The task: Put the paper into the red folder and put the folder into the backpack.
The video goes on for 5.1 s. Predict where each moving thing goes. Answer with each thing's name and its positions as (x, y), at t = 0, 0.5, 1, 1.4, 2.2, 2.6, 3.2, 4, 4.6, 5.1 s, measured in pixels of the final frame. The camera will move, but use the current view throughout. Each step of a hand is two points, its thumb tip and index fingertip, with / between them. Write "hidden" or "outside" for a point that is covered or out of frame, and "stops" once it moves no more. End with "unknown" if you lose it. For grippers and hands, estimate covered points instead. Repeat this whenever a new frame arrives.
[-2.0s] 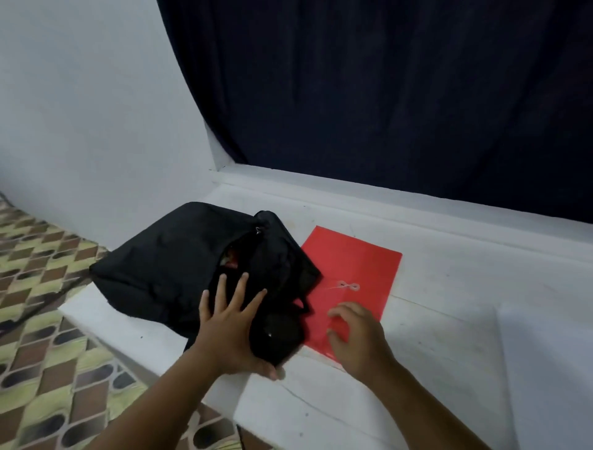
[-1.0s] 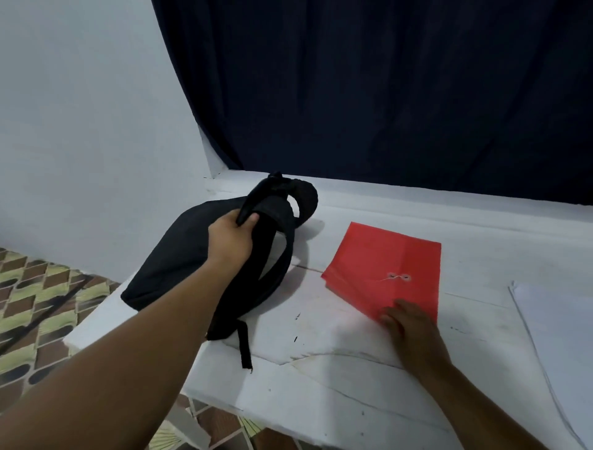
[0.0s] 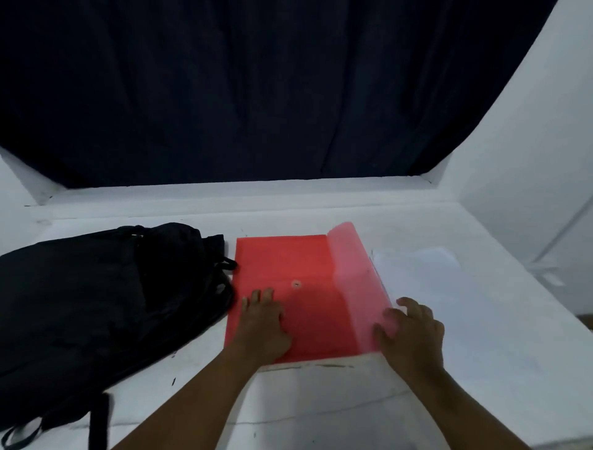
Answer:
stack of white paper: (445, 306) (445, 306) (445, 306) (451, 307) (433, 245) (450, 234) (462, 239) (456, 236) (461, 235) (465, 240)
left hand: (283, 335)/(285, 321) (372, 326)/(363, 314) (404, 328)/(368, 304) (408, 324)/(374, 303) (399, 250)/(368, 225) (414, 240)/(423, 223) (444, 205)/(448, 199) (436, 200)/(445, 191) (440, 202)/(446, 194) (442, 203)/(445, 195)
right hand: (378, 328)/(382, 323) (417, 315)/(416, 299) (476, 323)/(497, 299) (502, 315)/(495, 305) (490, 268)/(491, 260) (498, 262)/(517, 251) (546, 211)/(546, 198) (523, 208)/(533, 190) (563, 188)/(543, 190) (564, 189)/(559, 181)

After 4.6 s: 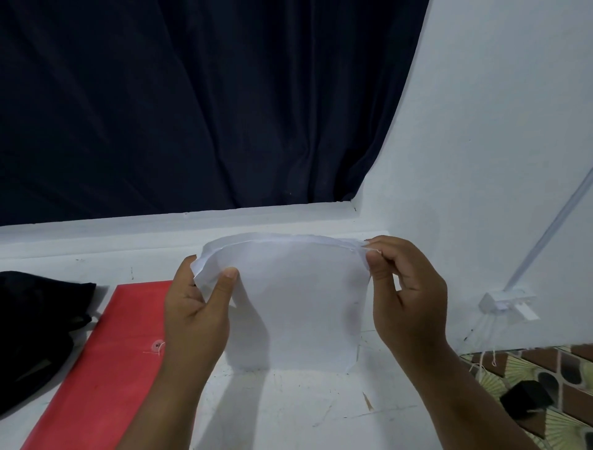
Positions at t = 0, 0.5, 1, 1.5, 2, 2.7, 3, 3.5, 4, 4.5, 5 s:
red string-tie folder: (116, 364) (116, 364) (116, 364) (116, 364) (116, 364) (116, 364) (116, 364) (120, 365) (112, 374) (128, 366) (136, 360)
stack of white paper: (289, 302) (290, 310) (291, 315) (295, 314) (287, 319) (275, 317) (249, 339) (248, 311) (273, 307) (256, 324) (261, 329)
left hand: (231, 269)/(230, 261) (230, 271)/(228, 263) (233, 271)/(231, 266) (251, 302)/(245, 283) (241, 336)/(237, 317) (235, 375)/(224, 353) (188, 382)/(189, 375) (171, 397)/(158, 387) (184, 406)/(208, 392) (180, 441)/(201, 414) (181, 405)/(187, 383)
right hand: (378, 251)/(367, 251) (382, 252)/(376, 242) (359, 276)/(388, 222) (372, 265)/(362, 271) (337, 312)/(338, 310) (322, 340)/(320, 320) (286, 341)/(279, 339) (275, 332)/(273, 322) (287, 339)/(291, 325) (256, 351)/(264, 342) (264, 355)/(273, 343)

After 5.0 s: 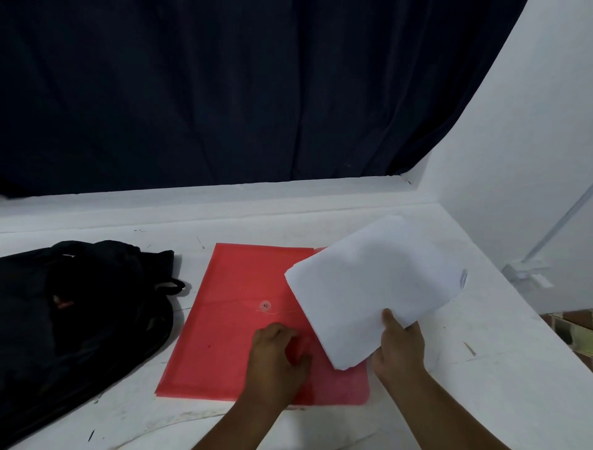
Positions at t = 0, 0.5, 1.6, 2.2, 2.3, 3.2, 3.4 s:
red string-tie folder: (256, 318) (253, 318) (253, 317) (277, 321) (277, 320) (272, 319) (272, 319)
stack of white paper: (372, 288) (380, 286) (295, 317) (303, 319) (303, 318) (289, 317) (285, 316)
left hand: (303, 358)/(301, 339) (281, 337)/(285, 329) (298, 340)/(295, 331) (222, 339)/(216, 321) (221, 336)/(216, 318) stops
right hand: (383, 310)/(389, 300) (405, 303)/(408, 292) (321, 309)/(324, 293) (342, 307)/(338, 293) (338, 306)/(335, 291) (326, 315)/(327, 298) (322, 311)/(330, 295)

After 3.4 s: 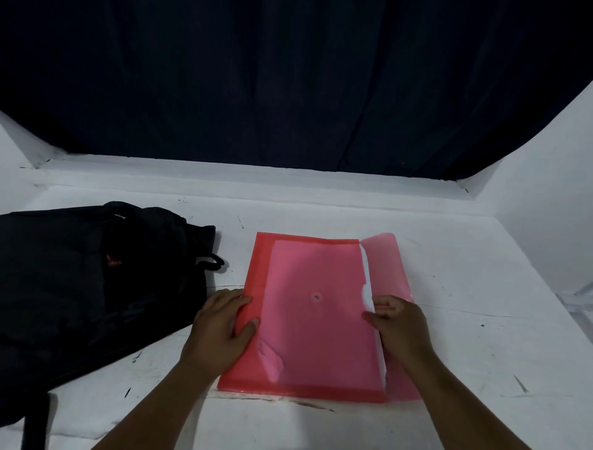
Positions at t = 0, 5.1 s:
stack of white paper: (321, 312) (307, 313)
left hand: (254, 320)/(250, 298) (230, 341)/(227, 323)
right hand: (361, 314)/(370, 298) (270, 372)/(243, 363)

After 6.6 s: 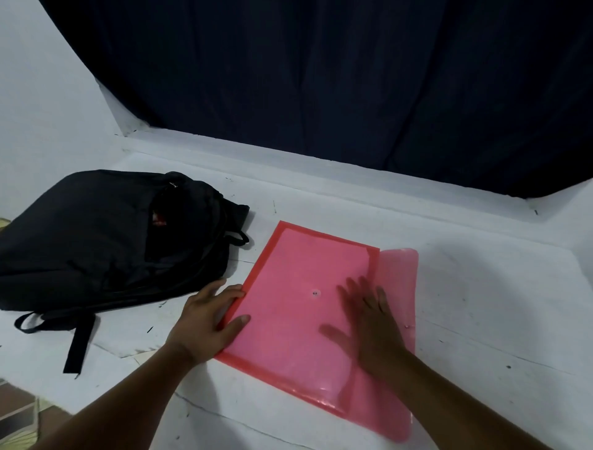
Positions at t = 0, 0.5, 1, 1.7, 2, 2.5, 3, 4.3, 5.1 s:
red string-tie folder: (306, 308) (308, 312) (290, 328) (307, 387) (315, 384) (364, 391) (363, 384) (361, 405) (361, 393)
stack of white paper: (308, 308) (307, 309) (291, 327) (314, 383) (320, 380) (360, 388) (360, 382) (355, 408) (358, 404)
left hand: (246, 315)/(242, 288) (248, 318)/(242, 291) (239, 325)/(219, 339) (273, 342)/(280, 339) (298, 314)/(318, 281) (311, 308)/(317, 308) (311, 307)/(313, 303) (321, 339)/(336, 320) (322, 338)/(333, 316)
right hand: (321, 322)/(341, 279) (390, 307)/(411, 286) (326, 322)/(327, 297) (372, 357)/(360, 343) (376, 324)/(379, 325) (368, 311)/(375, 308) (393, 296)/(387, 299) (363, 375)/(359, 381) (354, 337)/(355, 331)

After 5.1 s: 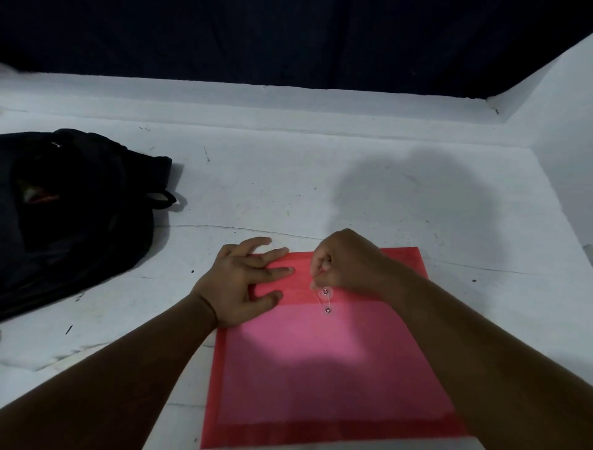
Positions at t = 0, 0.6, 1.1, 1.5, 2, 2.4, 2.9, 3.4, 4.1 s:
left hand: (280, 295)/(290, 268) (280, 292)/(290, 265) (279, 292)/(289, 264) (285, 301)/(288, 255) (285, 295)/(288, 261) (300, 296)/(294, 253) (316, 294)/(307, 279) (323, 295)/(296, 282) (330, 288)/(300, 283)
right hand: (314, 286)/(315, 280) (302, 280)/(310, 275) (328, 274)/(338, 272) (302, 278)/(320, 267) (320, 271)/(338, 267) (313, 271)/(343, 263) (306, 271)/(340, 261) (306, 269)/(338, 254) (311, 260)/(342, 252)

